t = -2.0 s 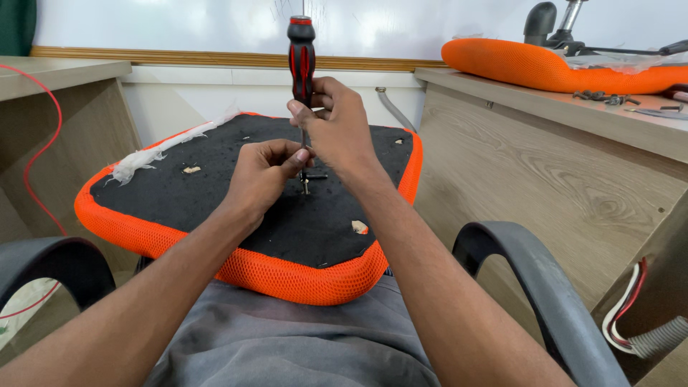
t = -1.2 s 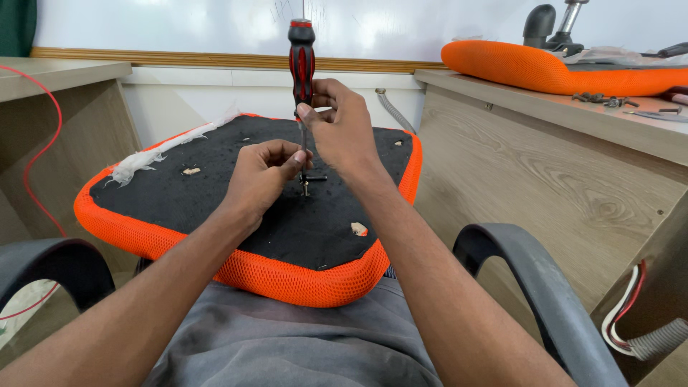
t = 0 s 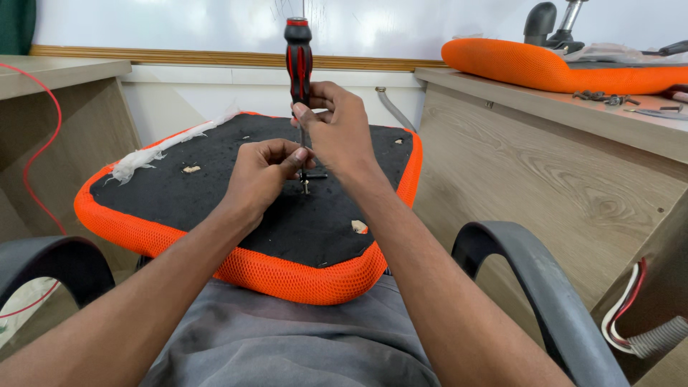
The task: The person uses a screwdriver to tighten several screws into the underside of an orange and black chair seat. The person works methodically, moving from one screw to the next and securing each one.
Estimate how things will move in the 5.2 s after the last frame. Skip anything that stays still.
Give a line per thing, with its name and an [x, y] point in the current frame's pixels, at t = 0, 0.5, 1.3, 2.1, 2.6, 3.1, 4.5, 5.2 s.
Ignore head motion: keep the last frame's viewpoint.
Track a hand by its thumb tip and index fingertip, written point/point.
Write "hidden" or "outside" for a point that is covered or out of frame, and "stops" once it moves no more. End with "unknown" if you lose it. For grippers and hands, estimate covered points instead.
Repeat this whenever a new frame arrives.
right hand: [295, 104]/[298, 92] [297, 102]/[298, 92] [297, 106]/[290, 92] [300, 110]/[314, 97] [293, 108]/[307, 96] [296, 106]/[291, 83] [297, 111]/[313, 100] [296, 103]/[303, 98]

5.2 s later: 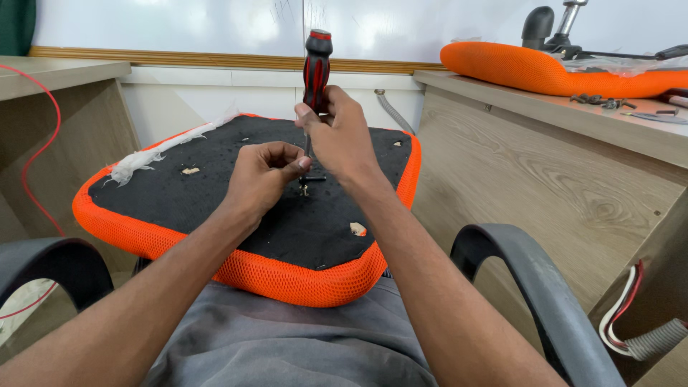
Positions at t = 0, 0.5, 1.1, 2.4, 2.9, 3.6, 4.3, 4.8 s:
right hand: [298, 107]/[304, 101] [284, 115]/[301, 107] [291, 120]/[305, 112] [302, 115]/[298, 93] [295, 115]/[301, 102] [304, 120]/[296, 100] [296, 121]/[308, 109] [299, 111]/[299, 107]

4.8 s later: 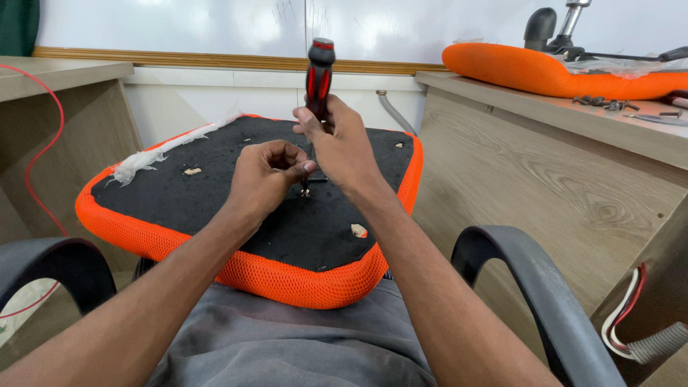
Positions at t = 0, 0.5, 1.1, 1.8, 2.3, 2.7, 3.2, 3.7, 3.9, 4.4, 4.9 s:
red and black screwdriver: [316, 105] [305, 103] [311, 106] [309, 106] [313, 106] [301, 106] [313, 108] [305, 107] [312, 109] [303, 108] [304, 108]
right hand: [300, 111]/[300, 107] [294, 124]/[312, 116] [292, 126]/[313, 125] [297, 130]/[311, 129] [300, 124]/[317, 122] [299, 122]/[301, 106] [293, 124]/[312, 122] [295, 122]/[302, 110] [292, 129]/[315, 123] [297, 123]/[305, 112] [301, 121]/[301, 112]

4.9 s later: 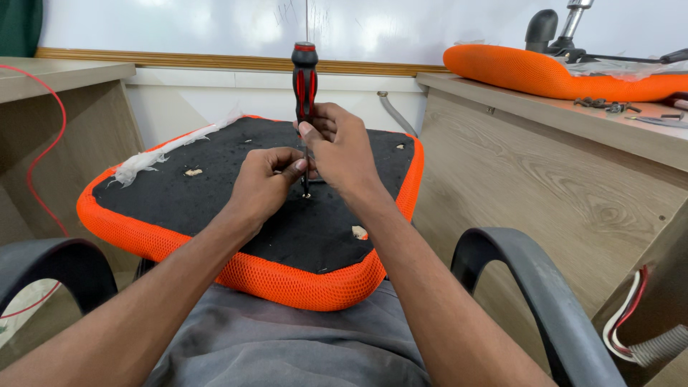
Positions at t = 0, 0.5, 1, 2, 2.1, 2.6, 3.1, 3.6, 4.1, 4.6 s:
right hand: [302, 124]/[302, 115] [298, 132]/[297, 115] [304, 127]/[305, 116] [307, 128]/[315, 118] [302, 130]/[311, 120] [299, 128]/[295, 120] [297, 135]/[305, 132] [299, 133]/[312, 120] [301, 124]/[297, 113] [292, 124]/[305, 109]

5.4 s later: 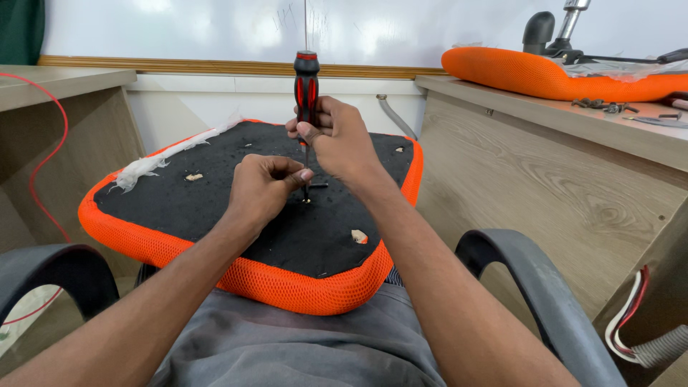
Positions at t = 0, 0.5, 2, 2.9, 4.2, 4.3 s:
red and black screwdriver: [307, 120] [304, 120] [341, 161] [354, 169] [360, 164] [362, 165]
orange and black chair seat: [260, 206] [260, 206] [260, 206] [260, 206] [255, 192] [253, 192]
dark metal screw: [317, 186] [317, 186] [317, 186] [300, 184] [363, 197] [365, 199]
left hand: [310, 174]/[308, 172] [309, 175]/[310, 170] [294, 186]/[287, 175] [285, 183]/[284, 183] [364, 197]/[368, 185] [365, 199]/[371, 185]
right hand: [299, 122]/[295, 109] [295, 129]/[303, 119] [342, 171]/[351, 156] [361, 176]/[370, 166] [369, 175]/[376, 161] [368, 173]/[374, 162]

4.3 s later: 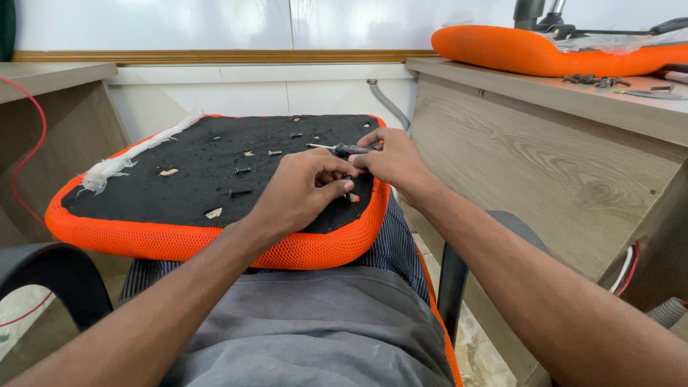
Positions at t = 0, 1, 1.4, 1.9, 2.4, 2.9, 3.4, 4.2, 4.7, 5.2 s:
red and black screwdriver: [346, 151] [352, 133] [399, 86] [371, 76] [368, 82] [355, 79] [351, 77] stops
left hand: [349, 186]/[355, 171] [349, 188]/[349, 183] [352, 191]/[345, 188] [350, 199]/[339, 194] stops
right hand: [353, 159]/[359, 147] [362, 139]/[375, 124] [408, 46]/[423, 38] [379, 16]/[385, 17] [373, 25]/[381, 21] [349, 39]/[369, 17] [335, 67]/[346, 76] [344, 87]/[333, 82] [340, 107]/[333, 90] [331, 115]/[337, 103]

